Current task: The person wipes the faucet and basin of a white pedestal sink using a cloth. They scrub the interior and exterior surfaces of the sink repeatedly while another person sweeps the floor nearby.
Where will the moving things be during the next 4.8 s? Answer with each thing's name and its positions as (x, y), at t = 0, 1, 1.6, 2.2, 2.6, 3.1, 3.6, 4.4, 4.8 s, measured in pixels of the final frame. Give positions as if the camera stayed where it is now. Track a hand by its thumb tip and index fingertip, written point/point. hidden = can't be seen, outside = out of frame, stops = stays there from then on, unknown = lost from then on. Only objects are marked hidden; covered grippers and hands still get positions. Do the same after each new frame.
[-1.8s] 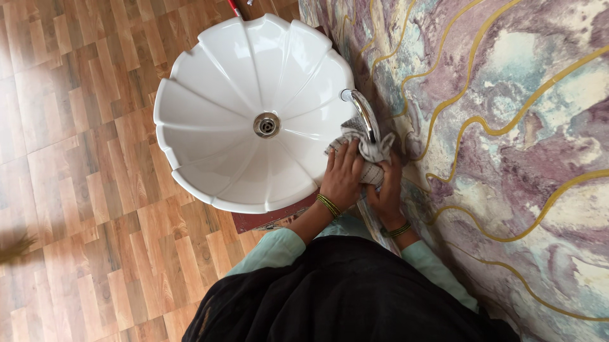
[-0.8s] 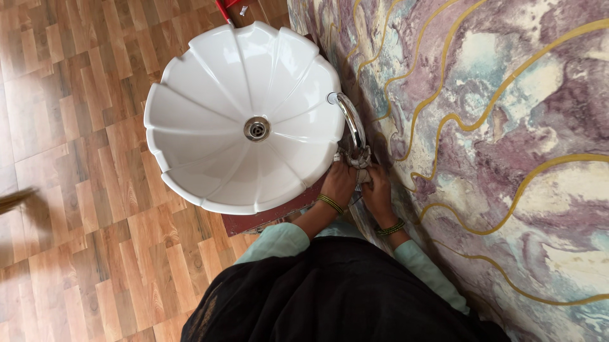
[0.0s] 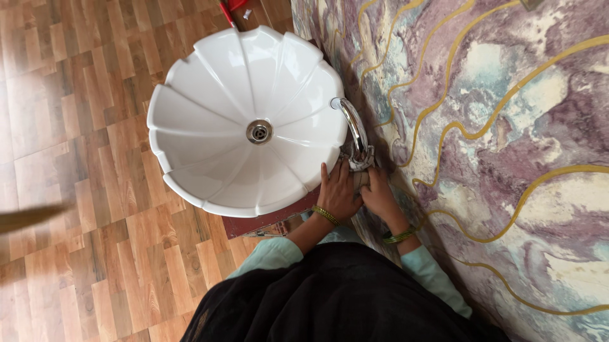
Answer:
grey-white striped cloth: (360, 171) (370, 146) (369, 158) (370, 143) (365, 142) (358, 160) (351, 141) (354, 143) (344, 138)
left hand: (363, 195)/(351, 167) (374, 162)/(368, 145) (374, 163)/(361, 150) (379, 156)/(361, 142) (376, 158)/(361, 146) (335, 179)/(322, 162) (330, 183)/(325, 160) (326, 186)/(322, 161) (330, 189)/(324, 160)
right hand: (363, 184)/(366, 160) (365, 173)/(371, 156) (354, 171)/(362, 157) (359, 163)/(374, 144) (358, 158)/(379, 136) (348, 161)/(361, 152) (349, 136)/(366, 116) (340, 119)/(356, 108) (347, 138)/(361, 113)

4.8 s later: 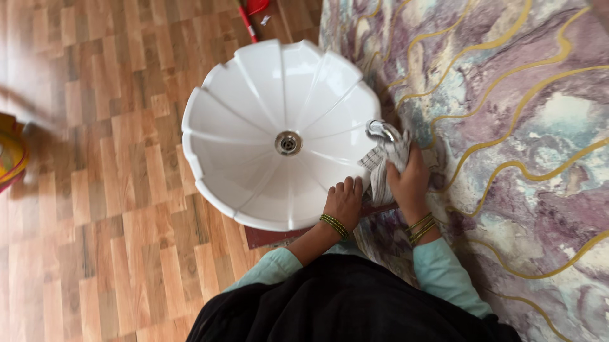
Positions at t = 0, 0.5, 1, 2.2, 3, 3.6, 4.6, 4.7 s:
grey-white striped cloth: (385, 160) (382, 163) (376, 158) (374, 158) (374, 157) (374, 168) (371, 159) (372, 159)
right hand: (388, 160)/(406, 137) (375, 135)/(384, 121) (380, 152)/(389, 122) (378, 150)/(381, 124) (381, 153)/(387, 129) (373, 137)/(377, 125) (366, 135)/(375, 126) (375, 146)/(379, 126)

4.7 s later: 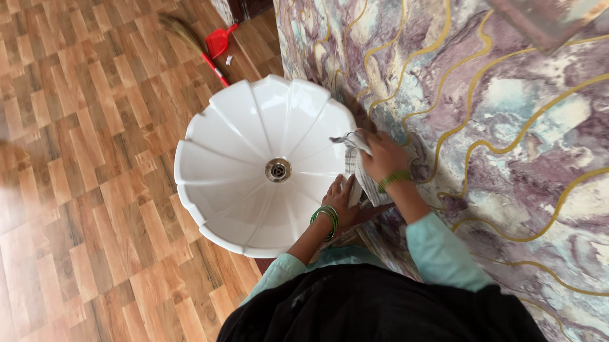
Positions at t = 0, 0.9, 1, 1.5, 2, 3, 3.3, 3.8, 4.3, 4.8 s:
grey-white striped cloth: (362, 164) (365, 144) (370, 143) (371, 169) (372, 168) (387, 155) (375, 149) (372, 170) (384, 167) (382, 182)
left hand: (359, 208)/(351, 173) (367, 153)/(360, 135) (376, 154)/(369, 134) (347, 121)/(352, 128) (357, 141)/(359, 132) (379, 147)/(382, 134) (397, 154)/(396, 146) (377, 137)/(370, 142) (400, 197)/(401, 180) (394, 178)/(394, 166)
right hand: (362, 152)/(360, 133) (377, 153)/(379, 138) (380, 157)/(384, 141) (354, 134)/(359, 137) (364, 125)/(369, 121) (394, 163)/(395, 145) (392, 174)/(399, 155) (394, 148)/(390, 141) (377, 196)/(390, 178) (377, 182)/(393, 163)

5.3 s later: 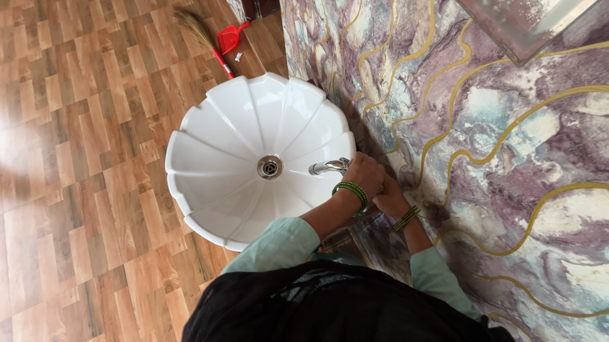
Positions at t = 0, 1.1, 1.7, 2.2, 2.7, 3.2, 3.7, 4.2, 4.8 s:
grey-white striped cloth: hidden (355, 165) (350, 163) (359, 170) (366, 167) (343, 156) (354, 168) (368, 173) (355, 165)
left hand: (376, 182)/(371, 174) (311, 168)/(311, 158) (376, 191)/(381, 170) (349, 167)/(351, 163) (319, 163)/(320, 157) (365, 177)/(366, 164) (347, 168)/(355, 156) (325, 159)/(324, 152) (378, 186)/(370, 163)
right hand: (367, 192)/(366, 178) (312, 170)/(318, 157) (356, 192)/(375, 172) (353, 183)/(357, 154) (319, 167)/(327, 156) (355, 181)/(367, 158) (355, 183)/(361, 152) (327, 163)/(332, 153) (368, 190)/(383, 172)

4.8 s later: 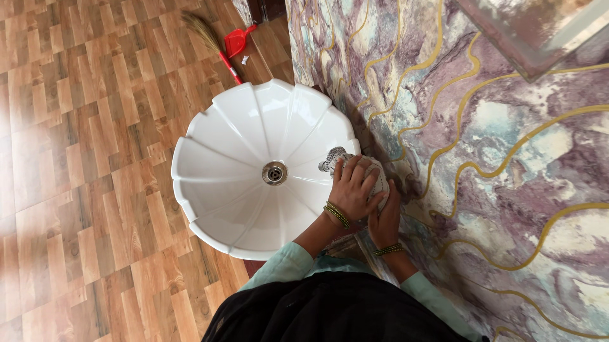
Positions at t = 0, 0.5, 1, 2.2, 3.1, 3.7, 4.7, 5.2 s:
left hand: (383, 192)/(376, 169) (343, 154)/(346, 161) (331, 157)/(336, 162) (325, 157)/(328, 159) (378, 199)/(382, 182) (323, 160)/(323, 161) (362, 174)/(358, 165) (327, 159)/(327, 161)
right hand: (374, 196)/(389, 177) (358, 179)/(359, 156) (348, 175)/(340, 158) (338, 167)/(338, 156) (366, 203)/(381, 182) (329, 165)/(332, 158) (360, 187)/(372, 162) (340, 170)/(336, 157)

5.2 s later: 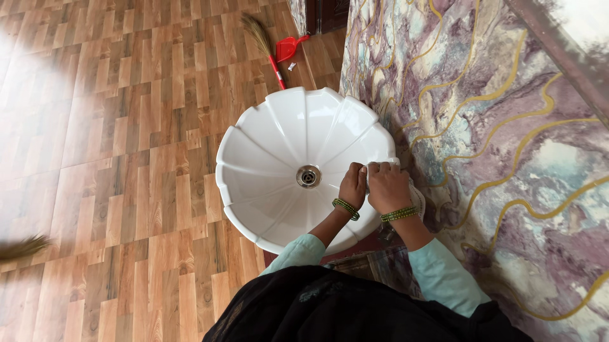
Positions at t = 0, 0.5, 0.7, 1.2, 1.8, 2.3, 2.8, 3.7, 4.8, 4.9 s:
grey-white striped cloth: (398, 185) (391, 186) (395, 193) (393, 183) (392, 176) (395, 190) (393, 179) (388, 185) (359, 175) (343, 191)
left hand: (364, 168)/(363, 171) (412, 207)/(412, 203) (419, 225)/(424, 214) (394, 182)/(390, 175) (389, 184)/(387, 174) (416, 226)/(424, 212) (387, 179)/(388, 176) (422, 214)/(423, 202) (329, 197)/(326, 195) (324, 219)/(318, 210)
right hand: (376, 182)/(374, 169) (395, 219)/(413, 203) (386, 225)/(400, 211) (392, 199)/(400, 178) (389, 200)/(392, 174) (386, 222)/(401, 209) (390, 198)/(398, 176) (393, 221)/(412, 205) (335, 197)/(331, 190) (332, 212)/(325, 198)

